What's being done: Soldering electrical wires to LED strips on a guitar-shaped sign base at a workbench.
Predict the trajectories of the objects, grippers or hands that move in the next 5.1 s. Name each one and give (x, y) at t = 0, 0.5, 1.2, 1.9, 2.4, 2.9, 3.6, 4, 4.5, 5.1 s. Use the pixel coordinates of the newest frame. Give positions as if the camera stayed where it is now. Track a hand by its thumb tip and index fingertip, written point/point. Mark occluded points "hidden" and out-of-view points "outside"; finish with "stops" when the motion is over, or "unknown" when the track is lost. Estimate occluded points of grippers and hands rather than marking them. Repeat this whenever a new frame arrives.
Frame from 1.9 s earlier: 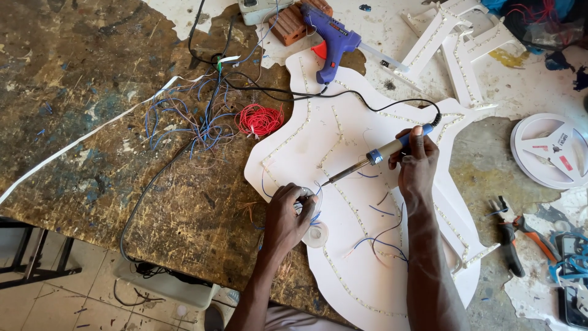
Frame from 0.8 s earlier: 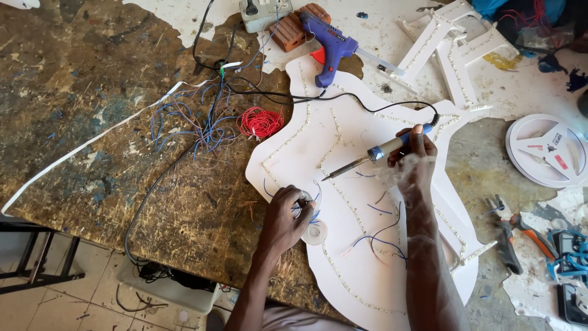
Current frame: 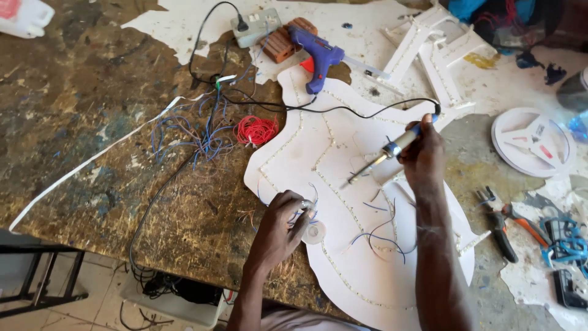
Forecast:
soldering iron: (395, 147) (421, 147) (412, 148) (389, 157) (377, 161) (372, 161) stops
short blue wire: (301, 211) (276, 209) hidden hidden hidden hidden hidden hidden hidden hidden
short blue wire: (370, 239) (370, 239) (385, 206) (298, 186) (300, 192) stops
left hand: (311, 213)/(314, 209) (340, 220)/(340, 217) (382, 213)/(382, 212) (298, 185)/(301, 183) (299, 192)/(300, 195) stops
right hand: (428, 115)/(406, 130) (467, 121)/(445, 131) (453, 133)/(430, 139) (427, 137)/(406, 144) (414, 140)/(393, 147) (408, 141)/(389, 147) stops

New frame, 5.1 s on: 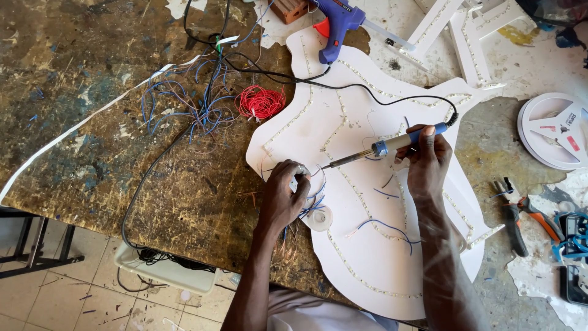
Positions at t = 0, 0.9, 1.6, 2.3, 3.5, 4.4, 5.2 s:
soldering iron: (388, 145) (387, 144) (392, 143) (413, 145) (434, 141) (433, 141) (388, 147)
short blue wire: (308, 176) (307, 176) (310, 183) (321, 199) hidden hidden hidden
short blue wire: (387, 224) (387, 224) (387, 224) (387, 224) (387, 229) (306, 168) (305, 170)
left hand: (305, 176)/(307, 180) (304, 176)/(306, 180) (309, 184)/(313, 184) (321, 206)/(328, 202) (389, 230)/(393, 230) (319, 176)/(320, 175) (307, 176)/(306, 175)
right hand: (431, 126)/(407, 132) (432, 128)/(409, 133) (437, 124)/(411, 129) (466, 124)/(438, 129) (485, 125)/(454, 128) (485, 124)/(454, 128) (431, 129)/(407, 133)

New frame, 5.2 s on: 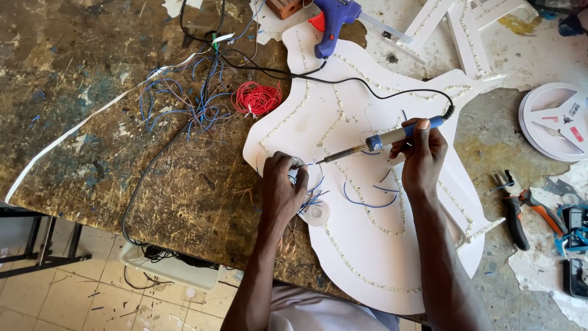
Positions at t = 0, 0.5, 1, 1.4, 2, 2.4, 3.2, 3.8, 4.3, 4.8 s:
soldering iron: (382, 140) (380, 139) (379, 138) (379, 138) (382, 136) (393, 132) (415, 125) (408, 129) (386, 136) (381, 137)
short blue wire: (301, 165) (301, 164) (300, 163) (300, 163) (300, 162) (284, 151) (284, 161) hidden hidden hidden
short blue wire: (367, 205) (367, 205) (367, 205) (367, 205) (367, 205) (367, 205) (365, 193) (284, 174) (289, 166) (289, 165)
left hand: (302, 171)/(301, 170) (302, 169)/(301, 169) (301, 167)/(301, 168) (302, 168)/(301, 167) (301, 166)/(301, 166) (288, 154)/(288, 154) (389, 210)/(389, 202) (286, 180)/(291, 174) (302, 170)/(305, 168) (304, 169)/(305, 167)
right hand: (425, 120)/(402, 125) (424, 121)/(400, 125) (423, 121)/(401, 124) (422, 119)/(400, 124) (429, 118)/(405, 122) (442, 116)/(414, 120) (466, 116)/(436, 118) (458, 118)/(430, 118) (434, 118)/(409, 121) (426, 119)/(402, 123)

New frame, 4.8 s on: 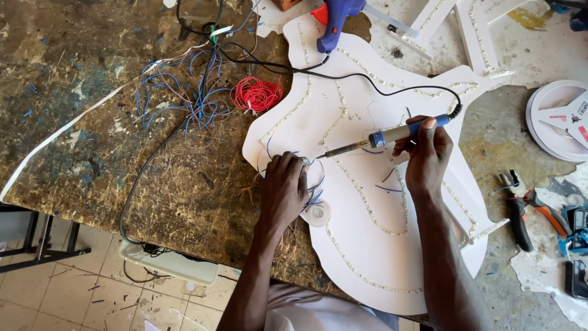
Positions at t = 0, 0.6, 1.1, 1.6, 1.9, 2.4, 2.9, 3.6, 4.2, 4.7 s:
soldering iron: (385, 137) (382, 137) (382, 137) (382, 137) (384, 136) (414, 128) (465, 125) (469, 171) (451, 150) (458, 151)
white guitar-shaped sign base: (365, 162) (365, 162) (365, 162) (365, 162) (365, 162) (365, 162) (365, 162) (371, 174) (365, 154) (366, 152)
left hand: (305, 169)/(306, 167) (306, 169)/(307, 168) (307, 168)/(307, 167) (308, 168)/(307, 166) (307, 167)/(307, 166) (300, 167)/(300, 166) (296, 169)/(297, 170) (387, 296)/(383, 280) (363, 237)/(361, 233) (331, 189)/(313, 167)
right hand: (432, 119)/(407, 122) (427, 120)/(404, 123) (427, 119)/(404, 122) (428, 118)/(404, 123) (430, 118)/(406, 122) (462, 104)/(435, 113) (536, 86)/(500, 108) (522, 153)/(489, 159) (507, 140)/(479, 142) (514, 142)/(482, 144)

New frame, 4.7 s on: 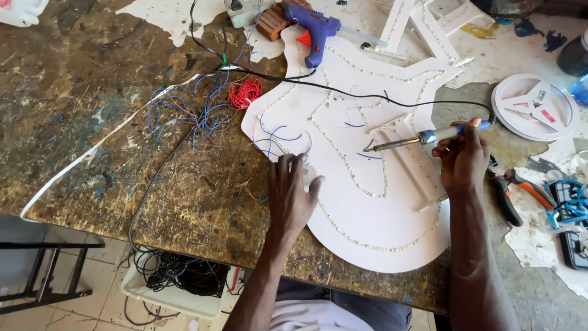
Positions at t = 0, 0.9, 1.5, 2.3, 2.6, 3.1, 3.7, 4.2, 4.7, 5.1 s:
soldering iron: (433, 135) (453, 156) (453, 172) (449, 176) (451, 180) (432, 189) (428, 187) stops
small solder spool: (309, 175) (309, 189) (306, 182) (336, 191) (375, 190) stops
left hand: (322, 177)/(304, 158) (349, 220)/(358, 206) (325, 216)/(327, 211) (351, 230)/(370, 220) (378, 236)/(380, 234) (371, 252)/(388, 248) (377, 247)/(394, 246) stops
right hand: (478, 119)/(452, 126) (490, 120)/(466, 135) (487, 131)/(462, 145) (483, 134)/(457, 149) (482, 137)/(456, 152) (447, 144)/(430, 159) (439, 148)/(425, 166) (444, 146)/(429, 163) (439, 147)/(427, 163) (439, 146)/(427, 163)

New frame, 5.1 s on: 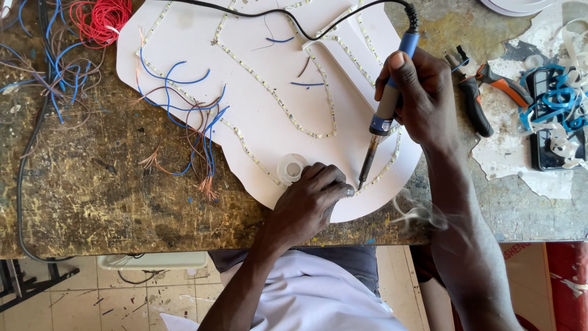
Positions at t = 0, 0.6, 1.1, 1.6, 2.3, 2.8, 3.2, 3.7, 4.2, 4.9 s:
soldering iron: (383, 117) (384, 115) (384, 115) (386, 114) (384, 117) (384, 120) (383, 121) (384, 121) (444, 128) (435, 134)
left hand: (333, 198)/(350, 193) (332, 196)/(351, 192) (332, 193)/(350, 190) (331, 195)/(352, 189) (344, 193)/(351, 186) stops
right hand: (396, 55)/(382, 81) (399, 53)/(383, 81) (398, 51)/(383, 81) (403, 51)/(386, 78) (398, 56)/(383, 82) (396, 58)/(384, 85) (395, 59)/(384, 88) (398, 60)/(385, 84) (502, 73)/(472, 92) (492, 89)/(463, 105)

